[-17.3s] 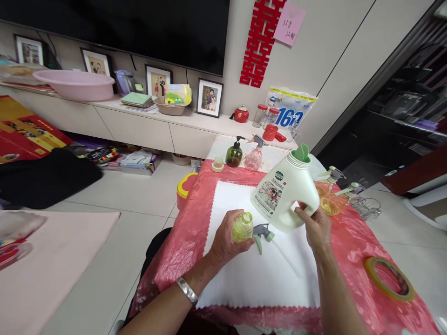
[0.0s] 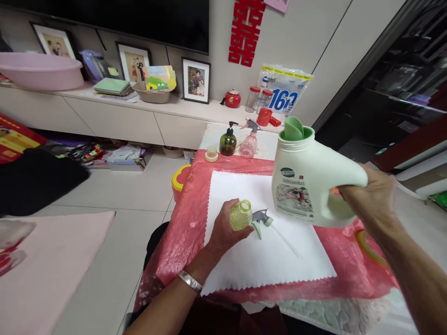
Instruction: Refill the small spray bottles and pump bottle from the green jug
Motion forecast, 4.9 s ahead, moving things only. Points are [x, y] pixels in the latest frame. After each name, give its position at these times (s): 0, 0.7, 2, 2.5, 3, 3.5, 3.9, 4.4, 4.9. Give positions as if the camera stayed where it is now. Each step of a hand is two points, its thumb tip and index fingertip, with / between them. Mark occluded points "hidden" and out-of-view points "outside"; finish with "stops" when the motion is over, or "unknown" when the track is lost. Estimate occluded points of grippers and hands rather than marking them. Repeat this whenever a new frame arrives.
small translucent yellow bottle: [240, 215] [239, 215] [241, 216] [240, 217] [238, 219] [237, 221] [236, 221] [243, 226] [236, 225]
gray and pale green trigger spray head: [261, 219] [261, 219] [326, 192] [259, 195] [250, 202] [247, 204] [244, 203] stops
pale green detergent jug: [313, 179] [282, 173] [289, 175] stops
left hand: [253, 228]/[237, 201] [251, 226]/[235, 200] [251, 224]/[237, 201] [251, 224]/[238, 201] [251, 223]/[239, 201] [251, 221]/[240, 200] [248, 225]/[242, 202] [246, 214]/[239, 200] [232, 212]/[225, 202]
right hand: [338, 182]/[339, 180] [298, 188]/[300, 184] [306, 196]/[301, 178] [255, 199]/[254, 191] [246, 207]/[242, 200] [246, 211]/[242, 207] [245, 211]/[242, 205] [243, 210]/[242, 205] [248, 211]/[242, 207]

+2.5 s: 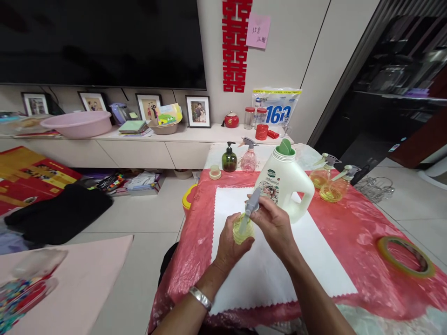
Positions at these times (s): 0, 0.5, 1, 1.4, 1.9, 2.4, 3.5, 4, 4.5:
small translucent yellow bottle: [242, 230] [241, 232] [240, 234] [239, 234] [244, 238] [240, 238] hidden hidden [243, 242]
gray and pale green trigger spray head: [251, 206] [246, 214] [245, 215] [242, 215] [240, 217] [239, 215] [239, 218] [244, 218] [243, 219]
left hand: [253, 236]/[240, 214] [254, 235]/[241, 214] [253, 233]/[242, 213] [250, 237]/[243, 214] [245, 225]/[239, 213] [235, 226]/[229, 217] unknown
right hand: [249, 210]/[248, 203] [244, 218]/[240, 212] [244, 223]/[242, 219] [244, 223]/[240, 217] [242, 222]/[241, 217] [246, 222]/[241, 219] [244, 227]/[240, 218] [243, 230]/[241, 220] [241, 230]/[244, 218]

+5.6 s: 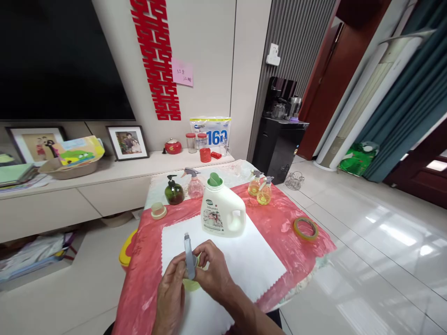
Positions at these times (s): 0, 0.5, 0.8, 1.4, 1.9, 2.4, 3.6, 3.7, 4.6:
gray and pale green trigger spray head: [189, 257] [192, 256] [191, 256] [193, 253] [194, 253] [197, 251] [196, 253] [197, 254] [185, 256]
right hand: [186, 272]/[191, 259] [187, 271]/[192, 265] [184, 268]/[193, 257] [191, 268]/[190, 255] [191, 268]/[190, 256] [192, 264]/[190, 256] [193, 269]/[191, 256] [192, 269]/[192, 256] [193, 306]/[189, 256]

